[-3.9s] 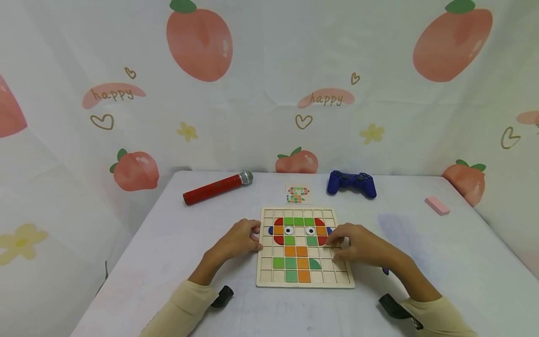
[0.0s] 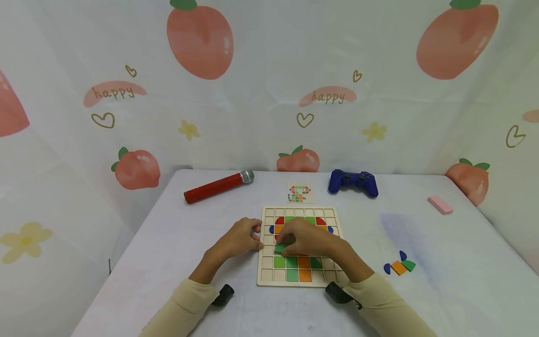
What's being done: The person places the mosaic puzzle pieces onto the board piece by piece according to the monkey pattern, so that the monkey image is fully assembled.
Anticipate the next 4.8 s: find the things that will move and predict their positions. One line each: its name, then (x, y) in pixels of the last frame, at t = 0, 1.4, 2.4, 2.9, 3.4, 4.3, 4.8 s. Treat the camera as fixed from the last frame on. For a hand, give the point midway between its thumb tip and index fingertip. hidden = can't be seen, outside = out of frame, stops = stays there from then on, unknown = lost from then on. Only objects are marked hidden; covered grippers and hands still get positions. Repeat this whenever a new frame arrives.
orange square puzzle piece: (398, 268) hidden hidden (401, 270) (402, 270) (351, 254) (309, 261)
right hand: (276, 253) (313, 250) (383, 266) (397, 275) (399, 275) (347, 259) (306, 265)

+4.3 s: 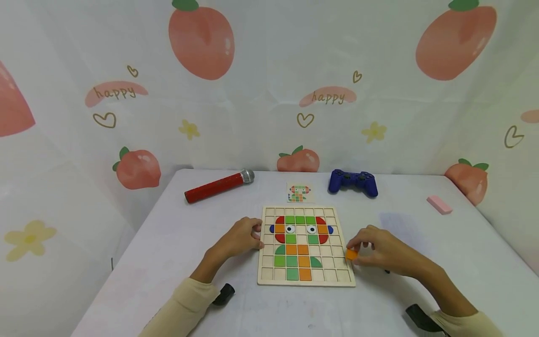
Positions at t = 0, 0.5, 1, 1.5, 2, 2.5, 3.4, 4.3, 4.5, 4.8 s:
orange square puzzle piece: (351, 254) (309, 260) (285, 268) (280, 272) stops
right hand: (347, 258) (306, 264) (279, 275) (275, 278) (275, 279) (282, 277) (363, 260) (413, 268) (412, 266) (409, 264)

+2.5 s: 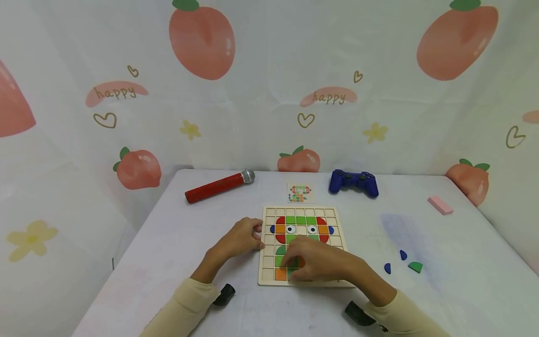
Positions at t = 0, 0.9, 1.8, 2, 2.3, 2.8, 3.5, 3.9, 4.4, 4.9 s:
green quarter-circle puzzle piece: (415, 267) hidden (415, 266) (414, 265) (412, 265) (412, 264) (400, 258) (365, 252) (325, 257) (290, 267)
right hand: (283, 277) (364, 260) (414, 268) (413, 266) (410, 265) (408, 265) (397, 262) (362, 257) (321, 261) (285, 271)

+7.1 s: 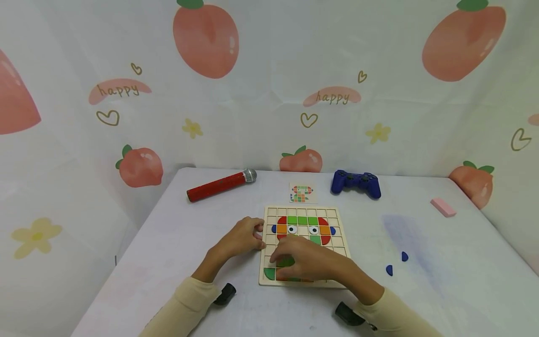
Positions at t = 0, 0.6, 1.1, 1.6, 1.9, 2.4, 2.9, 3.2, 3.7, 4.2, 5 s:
blue semicircle puzzle piece: (389, 271) (389, 271) (389, 271) (389, 271) (391, 272) (388, 275) (386, 272) (376, 267) (342, 256) (310, 254) (276, 256)
right hand: (271, 273) (325, 262) (365, 265) (383, 270) (387, 274) (387, 280) (384, 278) (372, 272) (337, 262) (306, 259) (269, 263)

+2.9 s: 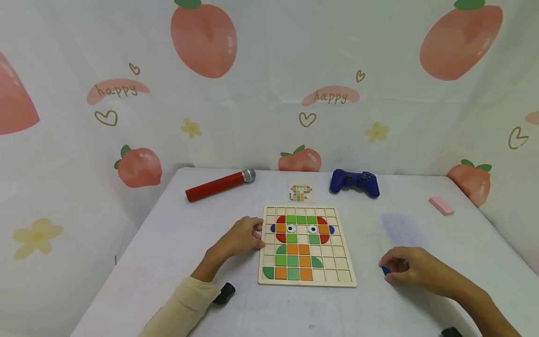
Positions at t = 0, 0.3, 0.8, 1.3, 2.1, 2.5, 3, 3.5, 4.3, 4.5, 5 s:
blue semicircle puzzle piece: (385, 271) (375, 266) (341, 255) (309, 253) (275, 255) (269, 258) stops
right hand: (383, 276) (371, 271) (336, 260) (305, 258) (268, 262) (263, 264) (265, 264) (263, 263) (292, 251) (312, 248) (357, 246)

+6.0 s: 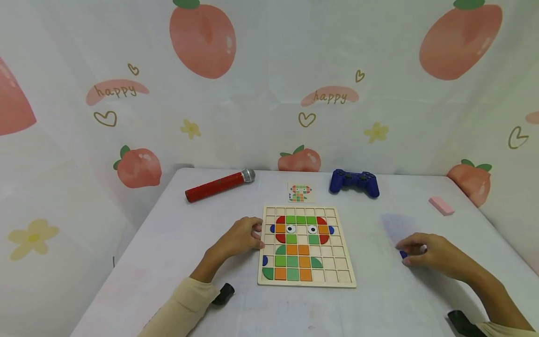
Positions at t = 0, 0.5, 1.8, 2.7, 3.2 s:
blue semicircle puzzle piece: (403, 254) (401, 254) (300, 244) (269, 247) (266, 249)
right hand: (401, 257) (398, 259) (295, 249) (262, 252) (262, 252)

